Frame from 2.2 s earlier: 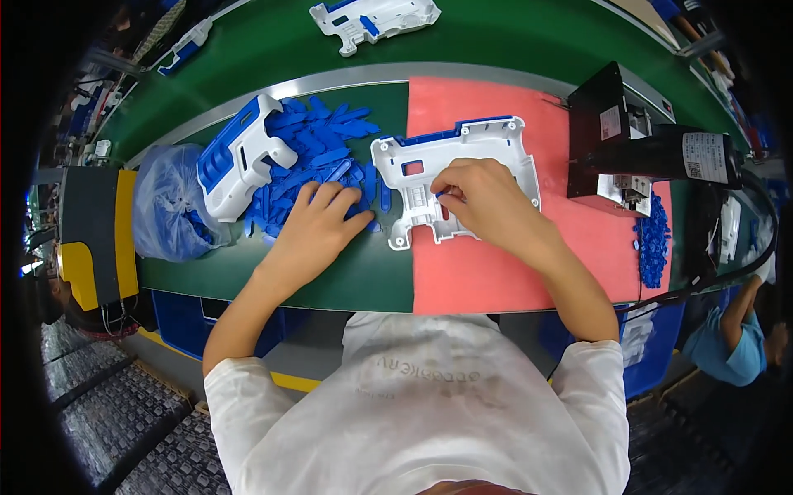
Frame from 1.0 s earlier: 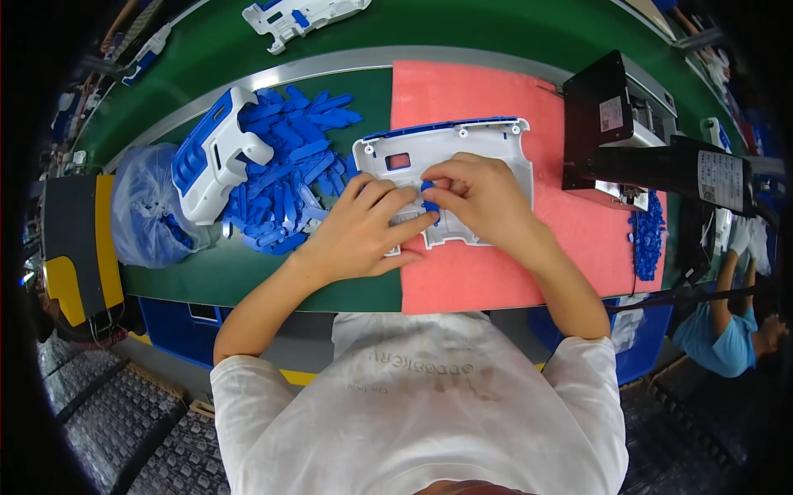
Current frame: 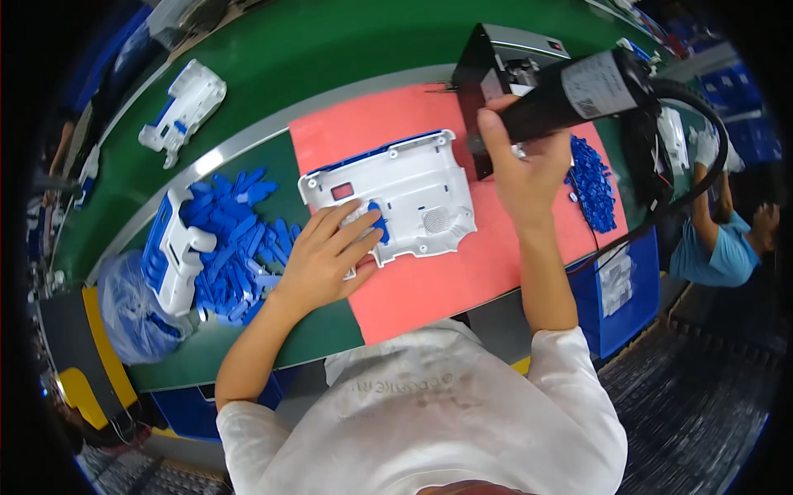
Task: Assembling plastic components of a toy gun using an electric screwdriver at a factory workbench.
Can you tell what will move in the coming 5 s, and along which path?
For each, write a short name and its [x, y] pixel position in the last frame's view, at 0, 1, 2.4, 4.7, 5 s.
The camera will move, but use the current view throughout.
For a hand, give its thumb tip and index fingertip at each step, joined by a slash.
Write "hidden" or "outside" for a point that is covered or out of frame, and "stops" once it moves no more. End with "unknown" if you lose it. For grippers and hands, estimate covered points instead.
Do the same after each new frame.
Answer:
white and blue toy gun shell: [390, 198] [402, 191] stops
black electric screwdriver: [570, 95] [554, 135] [300, 165] [365, 193] [332, 203]
flat blue plastic strip: [378, 223] [392, 213] stops
left hand: [367, 263]/[376, 237] [378, 255]/[391, 227] [387, 253]/[397, 228] stops
right hand: [479, 125]/[507, 103] [538, 134]/[603, 87] [378, 146]/[427, 84] [417, 164]/[482, 102] [403, 167]/[458, 104]

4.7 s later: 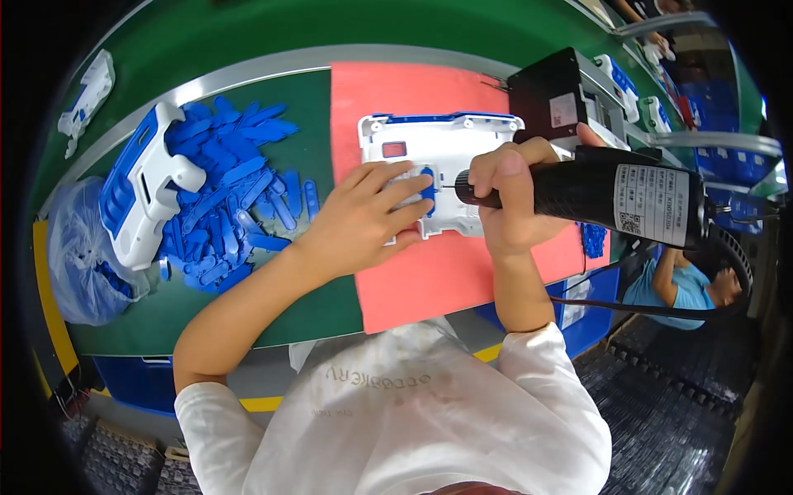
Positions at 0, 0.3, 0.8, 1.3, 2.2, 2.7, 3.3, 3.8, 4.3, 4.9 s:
white and blue toy gun shell: [440, 171] [444, 170] [446, 171] [435, 172] [431, 170] [439, 168] [438, 167] [433, 167] [422, 165] [434, 167]
black electric screwdriver: [592, 194] [566, 190] [552, 197] [675, 259] [602, 200] [554, 173] [544, 190] [570, 200] [675, 207] [593, 215]
flat blue plastic strip: [428, 191] [431, 191] [432, 192] [419, 191] [423, 191] [429, 194] [428, 196] [426, 192] [403, 188] [424, 185]
left hand: [407, 235]/[422, 207] [408, 237]/[421, 208] [409, 239]/[418, 208] [401, 236]/[424, 208] [408, 236]/[424, 179] [409, 236]/[420, 185] [408, 237]/[418, 186] [412, 238]/[424, 186] [396, 237]/[417, 193] [415, 245]/[436, 199]
right hand: [510, 155]/[580, 123] [486, 152]/[565, 116] [470, 166]/[531, 139] [667, 218]/[704, 214] [500, 164]/[581, 109] [455, 149]/[519, 101] [446, 165]/[499, 119] [464, 168]/[526, 124] [643, 167]/[676, 165] [496, 184]/[562, 135]

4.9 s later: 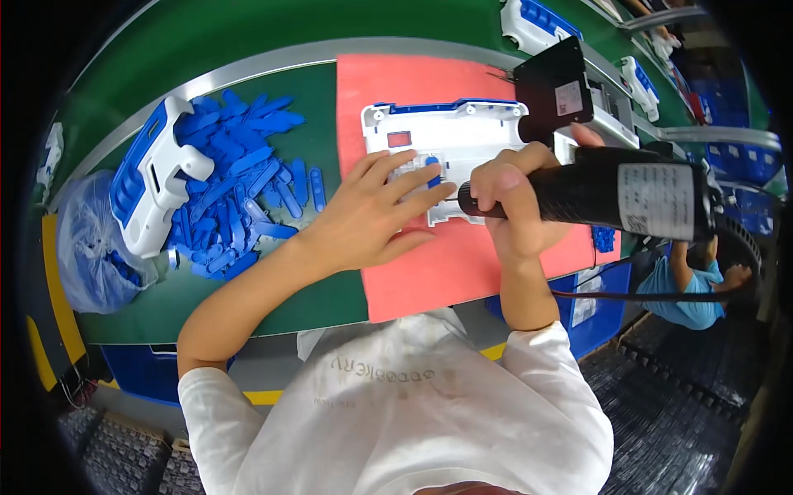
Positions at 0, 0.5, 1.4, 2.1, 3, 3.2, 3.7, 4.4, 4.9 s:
white and blue toy gun shell: [444, 158] [440, 158] [465, 174] outside [156, 28] stops
white and blue toy gun shell: [539, 25] [539, 25] [539, 25] [539, 25] outside outside [429, 152] stops
black electric screwdriver: [597, 196] [568, 197] [661, 257] [649, 179] [642, 149] stops
flat blue plastic strip: [434, 177] [430, 179] [431, 186] hidden [152, 42] stops
left hand: [422, 234]/[444, 188] [423, 235]/[438, 198] [406, 222]/[418, 191] [300, 10]/[281, 4] outside outside [336, 165]/[315, 109] [318, 216]/[331, 193] [318, 231]/[326, 218]
right hand: [501, 169]/[567, 121] [464, 178]/[520, 130] [590, 208]/[646, 162] [564, 168]/[599, 155] [582, 202]/[592, 190] [583, 197]/[589, 191] [581, 194]/[585, 196] [565, 219]/[565, 208] [422, 162]/[416, 153]

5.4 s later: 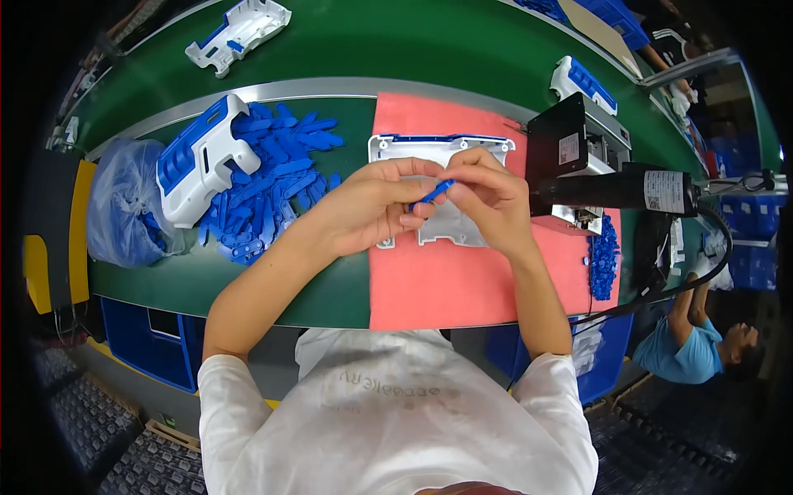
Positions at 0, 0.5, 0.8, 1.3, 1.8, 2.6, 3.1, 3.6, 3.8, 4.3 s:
white and blue toy gun shell: [441, 186] [439, 182] [437, 183] [441, 183] [451, 184] [459, 188] [459, 189] [456, 193] [458, 185] [458, 183]
black electric screwdriver: [622, 191] [622, 191] [622, 191] [665, 270] [654, 231] [561, 177] [558, 176] [544, 160] [656, 279] [657, 249]
flat blue plastic strip: [432, 194] [427, 206] [425, 201] [422, 203] [431, 200] [448, 203] [450, 205] [449, 207] [440, 203] [438, 204]
left hand: [428, 181]/[442, 176] [405, 257]/[425, 218] [401, 249]/[424, 215] [398, 241]/[423, 214] [404, 232]/[430, 210] [425, 240]/[443, 214] [427, 242]/[446, 216] [425, 241]/[444, 215] [413, 235]/[440, 210] [409, 234]/[437, 207]
right hand: [451, 187]/[441, 169] [432, 195]/[427, 187] [432, 190]/[432, 182] [652, 225]/[692, 240] [619, 192]/[649, 188] [495, 140]/[552, 116] [489, 143]/[540, 113] [461, 141]/[495, 125] [639, 224]/[679, 222] [629, 212]/[664, 207]

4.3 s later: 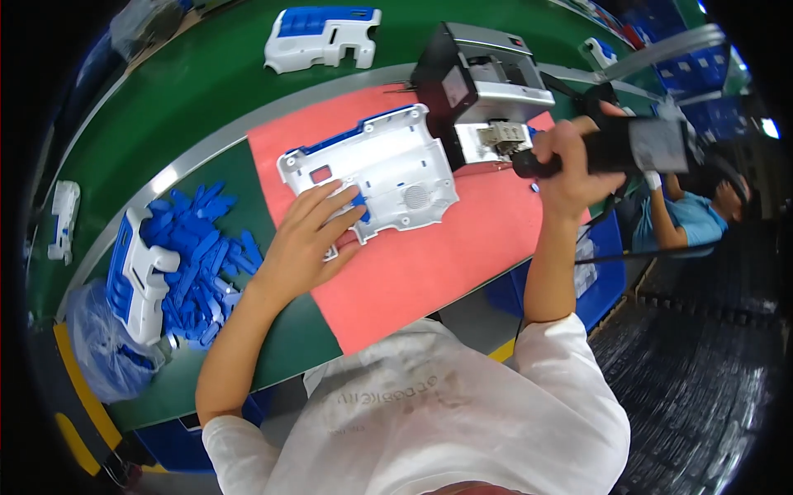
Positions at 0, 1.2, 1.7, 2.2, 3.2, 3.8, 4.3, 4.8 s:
black electric screwdriver: [610, 148] [462, 158] [645, 163] [571, 165] [449, 177] [622, 142] [524, 167] [477, 162]
left hand: [347, 246]/[358, 208] [368, 244]/[369, 197] [361, 246]/[366, 201] [362, 251]/[363, 188] [368, 244]/[363, 193] [367, 247]/[365, 204] [367, 245]/[363, 187] [373, 247]/[377, 212]
right hand: [559, 122]/[598, 100] [378, 164]/[393, 127] [616, 125]/[649, 115] [510, 143]/[567, 78] [357, 178]/[366, 144] [583, 109]/[615, 96] [436, 156]/[495, 92] [389, 175]/[421, 111]

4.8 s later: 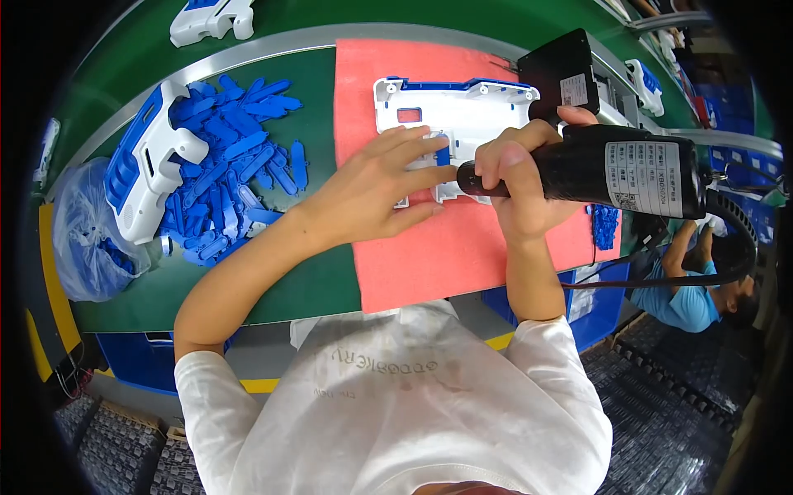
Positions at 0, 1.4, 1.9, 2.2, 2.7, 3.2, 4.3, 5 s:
white and blue toy gun shell: [454, 136] [484, 48] outside stops
white and blue toy gun shell: [213, 17] [213, 17] [213, 17] [157, 32] [334, 29] [434, 175] [434, 175] [433, 166]
black electric screwdriver: [587, 171] [644, 246] [655, 152] stops
flat blue plastic strip: [442, 157] hidden outside stops
flat blue plastic strip: hidden hidden hidden hidden hidden [291, 162] [405, 180] [409, 194]
left hand: [431, 208]/[450, 174] [409, 30]/[399, 57] outside [158, 41]/[165, 10] [226, 79]/[228, 57] [307, 166]/[293, 142] [393, 185]/[385, 162] [384, 242]/[406, 201]
right hand: [499, 144]/[559, 100] [625, 254]/[654, 200] [556, 209]/[589, 193] [585, 197]/[599, 185] [586, 185]/[587, 181] [498, 205]/[491, 187] [413, 157]/[403, 137] [407, 176]/[403, 163]

